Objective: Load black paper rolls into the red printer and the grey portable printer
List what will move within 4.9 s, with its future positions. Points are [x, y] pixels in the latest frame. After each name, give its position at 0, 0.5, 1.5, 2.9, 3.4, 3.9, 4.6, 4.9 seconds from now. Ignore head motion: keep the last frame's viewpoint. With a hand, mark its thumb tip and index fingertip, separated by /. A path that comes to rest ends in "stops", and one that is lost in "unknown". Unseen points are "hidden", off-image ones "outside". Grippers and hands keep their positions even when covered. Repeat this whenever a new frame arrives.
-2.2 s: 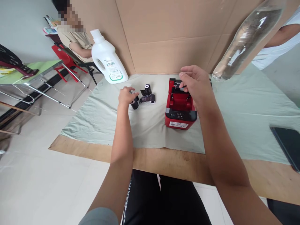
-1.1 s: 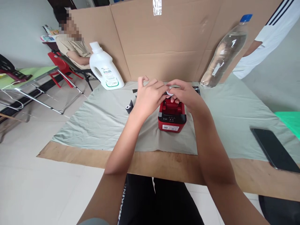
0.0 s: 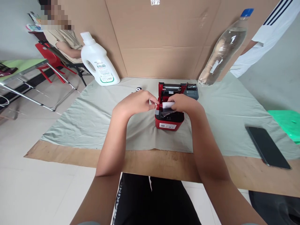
red printer: [169, 116] [169, 116] [169, 116] [169, 113] [167, 103] [164, 91] stops
left hand: [153, 107]/[160, 108] [152, 111]/[157, 109] [163, 112]/[163, 119] [160, 108]/[161, 99] [160, 95]/[163, 92] [155, 93]/[154, 88] [170, 128]/[174, 120] [170, 130]/[174, 121]
right hand: [174, 109]/[169, 109] [175, 109]/[169, 107] [186, 80]/[184, 85] [175, 110]/[179, 102] [168, 110]/[173, 95] [170, 100]/[175, 88] [193, 123]/[193, 114] [194, 124]/[194, 115]

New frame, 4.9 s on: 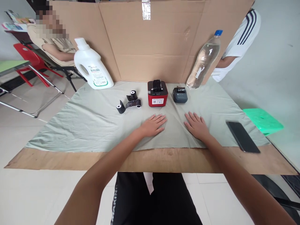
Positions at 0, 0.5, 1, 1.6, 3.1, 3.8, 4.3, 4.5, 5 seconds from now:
grey portable printer: [180, 95] [178, 92] [174, 108] [165, 117] [167, 119] [169, 121] stops
left hand: [164, 128]/[167, 120] [165, 128]/[167, 120] [163, 126]/[165, 117] [160, 122]/[161, 115] [156, 122]/[160, 119] [156, 123]/[162, 114] [160, 115]/[161, 106] stops
right hand: [185, 122]/[185, 114] [174, 97]/[188, 91] [172, 114]/[187, 102] [160, 125]/[176, 108] [164, 119]/[177, 104] [186, 110]/[181, 102] [181, 110]/[172, 114] [180, 109]/[173, 114] [171, 113]/[170, 112]

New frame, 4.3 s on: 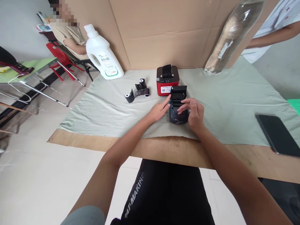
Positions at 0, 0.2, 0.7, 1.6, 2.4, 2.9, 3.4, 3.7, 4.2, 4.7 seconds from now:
black paper roll: [177, 107] [177, 107] [178, 104] [178, 102] [166, 96] [158, 99] [160, 96] [159, 97] [157, 98] [159, 100]
left hand: [169, 104]/[171, 95] [170, 106]/[171, 97] [169, 106]/[170, 97] [165, 102]/[166, 98] [153, 101]/[160, 96] [158, 103]/[158, 96] [158, 102]/[155, 94] [157, 101]/[155, 95] [156, 101]/[155, 96] [161, 109]/[159, 96]
right hand: [192, 98]/[181, 103] [191, 97]/[182, 103] [182, 103]/[181, 102] [187, 102]/[183, 103] [170, 100]/[168, 94] [161, 98]/[162, 98] [161, 98]/[160, 93] [160, 96]/[160, 93] [159, 97]/[158, 95] [158, 99]/[157, 94]

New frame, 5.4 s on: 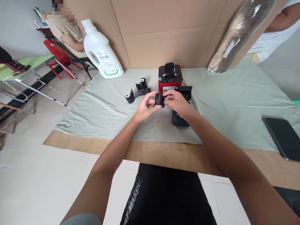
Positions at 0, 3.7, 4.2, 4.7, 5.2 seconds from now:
black paper roll: [159, 100] [133, 102] stops
black paper roll: [147, 91] [143, 92] [146, 77] [180, 95] [181, 102]
left hand: [161, 108]/[157, 92] [166, 117]/[168, 112] stops
right hand: [165, 104]/[163, 96] [147, 99]/[144, 89] [148, 80]/[147, 71] [182, 102]/[176, 96] [186, 106]/[176, 102]

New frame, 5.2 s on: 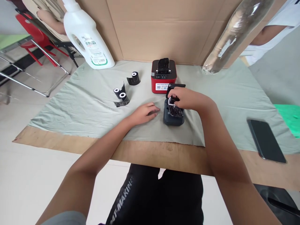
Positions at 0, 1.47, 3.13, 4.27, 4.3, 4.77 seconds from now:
grey portable printer: [173, 112] [174, 112] [196, 82] stops
left hand: [157, 114]/[160, 112] [163, 125]/[172, 119] [164, 116]/[166, 106] [159, 129]/[164, 117] [159, 129]/[164, 117] [150, 90]/[146, 78]
right hand: [178, 104]/[169, 100] [181, 97]/[178, 100] [188, 90]/[206, 79] [175, 95]/[174, 91] [175, 95]/[173, 91] [166, 89]/[176, 72]

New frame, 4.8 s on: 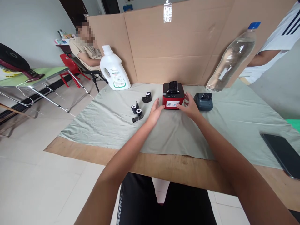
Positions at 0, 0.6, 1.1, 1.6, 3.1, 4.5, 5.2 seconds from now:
red printer: [173, 96] [176, 105] [178, 119] stops
black paper roll: hidden hidden hidden hidden hidden [177, 109] [175, 117]
left hand: [162, 107]/[159, 98] [165, 121]/[163, 100] [161, 134]/[164, 116] [162, 134]/[167, 121] [161, 128]/[165, 118] [162, 131]/[168, 118] [168, 134]/[178, 128]
right hand: [176, 106]/[184, 93] [174, 116]/[186, 96] [176, 134]/[193, 113] [176, 134]/[189, 114] [176, 132]/[188, 113] [199, 85]/[193, 89] [179, 113]/[179, 117]

